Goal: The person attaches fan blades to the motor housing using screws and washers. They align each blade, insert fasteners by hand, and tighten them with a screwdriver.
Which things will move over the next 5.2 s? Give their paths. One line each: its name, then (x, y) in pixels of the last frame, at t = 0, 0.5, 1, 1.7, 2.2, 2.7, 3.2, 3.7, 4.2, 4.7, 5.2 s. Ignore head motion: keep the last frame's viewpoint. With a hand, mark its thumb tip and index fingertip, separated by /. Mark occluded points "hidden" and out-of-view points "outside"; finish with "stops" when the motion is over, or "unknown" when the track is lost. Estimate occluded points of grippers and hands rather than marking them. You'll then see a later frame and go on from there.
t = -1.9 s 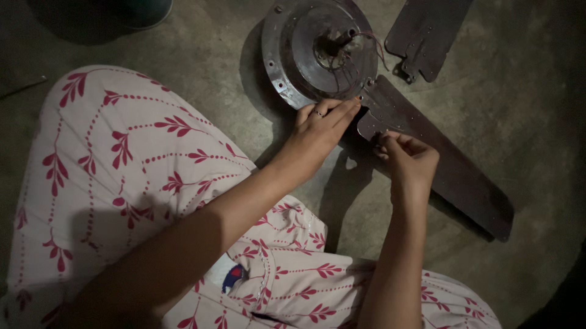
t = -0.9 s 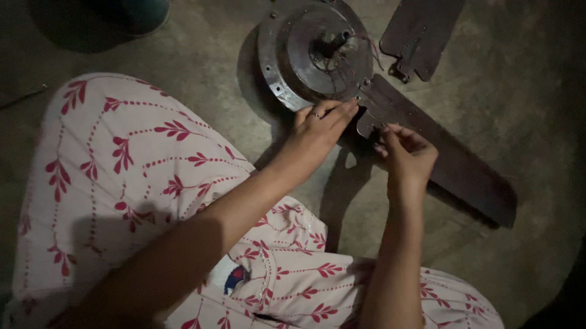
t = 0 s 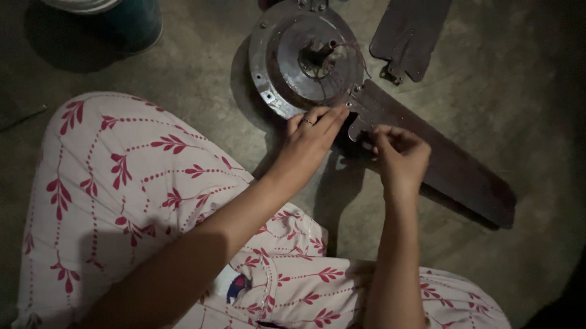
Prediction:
small metal screw: (375, 131) (355, 105) (352, 100) (354, 98) (349, 92) (348, 89) (348, 92) (345, 96) (354, 95) (349, 90) (347, 95)
left hand: (325, 139)/(344, 109) (331, 135)/(345, 105) (331, 136)/(345, 110) (334, 142)/(349, 129) (340, 131)/(345, 133) stops
right hand: (380, 131)/(376, 131) (363, 106)/(368, 103) (360, 103)/(358, 94) (361, 101)/(361, 94) (355, 98)/(353, 87) (360, 97)/(355, 86) (356, 100)/(351, 88) (347, 96)/(359, 99) (365, 91)/(368, 98) (353, 92)/(360, 95) (355, 100)/(357, 91)

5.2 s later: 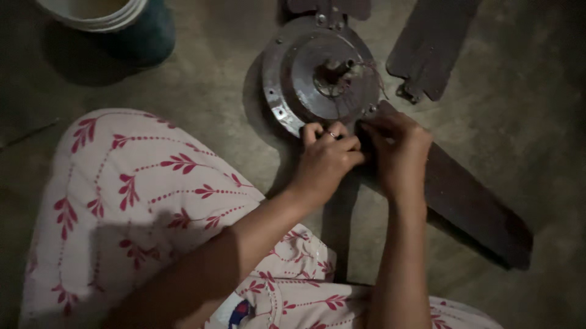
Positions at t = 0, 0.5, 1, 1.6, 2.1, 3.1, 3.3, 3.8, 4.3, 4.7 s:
ceiling fan motor housing with two blades: (321, 78) (319, 78) (322, 78) (322, 83) (324, 84) (322, 83) (320, 82) (318, 88) (317, 84) (312, 88)
right hand: (369, 127)/(371, 118) (359, 120)/(375, 128) (365, 123)/(376, 125) (367, 127)/(371, 123) (364, 127)/(375, 135) (369, 126)/(372, 126) (369, 124)/(375, 132) (361, 130)/(373, 129) (364, 132)/(366, 128) (357, 128)/(359, 126)

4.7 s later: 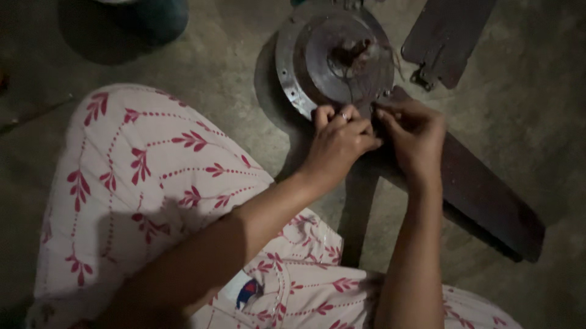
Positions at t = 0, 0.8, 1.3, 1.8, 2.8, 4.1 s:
ceiling fan motor housing with two blades: (336, 60) (338, 61) (338, 61) (341, 59) (344, 62) (358, 81)
small metal screw: (375, 105) (374, 109) (376, 109) (379, 107) (389, 110) hidden
left hand: (371, 145)/(377, 143) (372, 148)/(377, 148) (369, 149)/(376, 149) (372, 150)/(379, 149) (372, 149)/(377, 151) (373, 167)/(385, 159)
right hand: (378, 107)/(380, 105) (381, 112)/(382, 111) (380, 112)/(382, 111) (383, 112)/(382, 108) (399, 102)/(397, 104) (400, 143)/(414, 128)

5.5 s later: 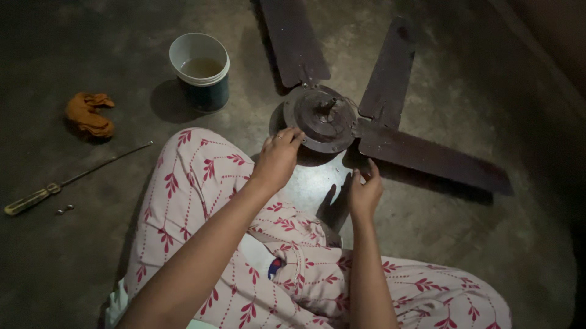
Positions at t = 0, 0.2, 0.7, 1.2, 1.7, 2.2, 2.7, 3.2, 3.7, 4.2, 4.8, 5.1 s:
ceiling fan motor housing with two blades: (320, 119) (321, 118) (321, 117) (319, 119) (320, 119) (323, 118) (328, 109) stops
left hand: (292, 148)/(302, 134) (296, 148)/(305, 136) (302, 157)/(315, 140) (305, 162)/(320, 145) (310, 168)/(321, 146) (316, 164)/(327, 144) (326, 162)/(336, 135) (330, 156)/(339, 130) (324, 140)/(333, 126) stops
right hand: (356, 170)/(369, 160) (348, 165)/(365, 153) (333, 157)/(348, 141) (332, 159)/(349, 143) (332, 158)/(349, 139) (338, 153)/(349, 135) (346, 141)/(358, 123) (350, 128)/(360, 110) (351, 127)/(365, 113) (355, 126)/(357, 117) (356, 125)/(358, 118) (355, 124)/(366, 111)

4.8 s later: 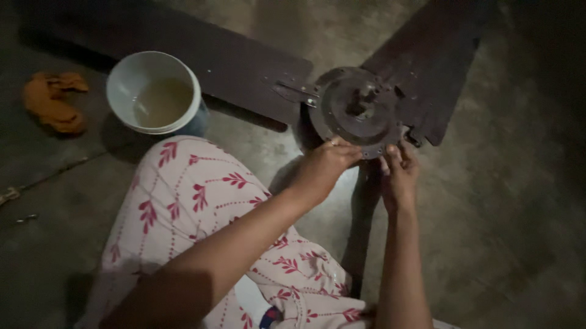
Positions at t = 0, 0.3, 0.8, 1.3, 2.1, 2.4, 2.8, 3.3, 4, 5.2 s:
ceiling fan motor housing with two blades: (355, 111) (357, 111) (349, 115) (349, 115) (349, 115) (349, 115) (349, 115) (349, 115) (349, 115) (328, 109)
teal bucket with white rim: (157, 96) (157, 96) (157, 96) (82, 120) outside outside outside outside outside outside
left hand: (353, 161)/(362, 153) (349, 162)/(361, 153) (299, 151)/(313, 141) (90, 113)/(61, 82) outside outside outside outside (213, 124)/(222, 105) (291, 157)/(308, 146)
right hand: (390, 147)/(394, 135) (389, 146)/(408, 132) (309, 155)/(318, 132) (182, 112)/(190, 96) outside outside outside outside (282, 146)/(286, 131) (339, 153)/(362, 135)

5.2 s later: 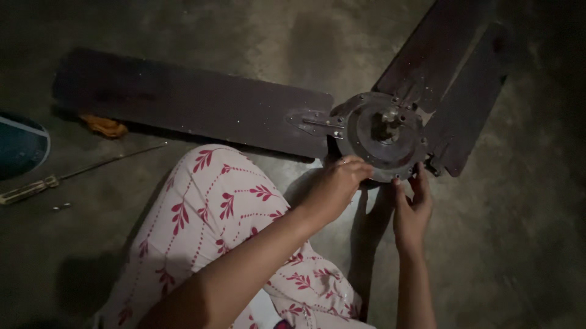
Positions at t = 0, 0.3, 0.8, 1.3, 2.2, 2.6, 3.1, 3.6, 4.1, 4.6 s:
ceiling fan motor housing with two blades: (381, 136) (383, 138) (380, 134) (379, 126) (380, 149) (380, 149) (380, 149) (380, 149) (380, 149) (383, 142)
dark brown fan blade: (472, 101) (472, 101) (472, 101) (468, 102) (470, 163) (462, 186) (449, 185) (485, 250) (483, 282) (489, 285)
left hand: (352, 182)/(371, 173) (361, 182)/(373, 175) (366, 189)/(383, 174) (371, 188)/(400, 173) (407, 247)/(415, 222) (422, 239)/(422, 237) (406, 239)/(404, 232) (411, 213)/(408, 215) (390, 206)/(399, 194) (383, 194)/(399, 190)
right hand: (396, 181)/(419, 165) (399, 182)/(423, 163) (434, 181)/(450, 171) (434, 164)/(439, 157) (431, 229)/(441, 225) (421, 249)/(431, 249) (444, 234)/(438, 228) (438, 249)/(439, 248) (430, 235)/(425, 232) (424, 232)/(419, 227)

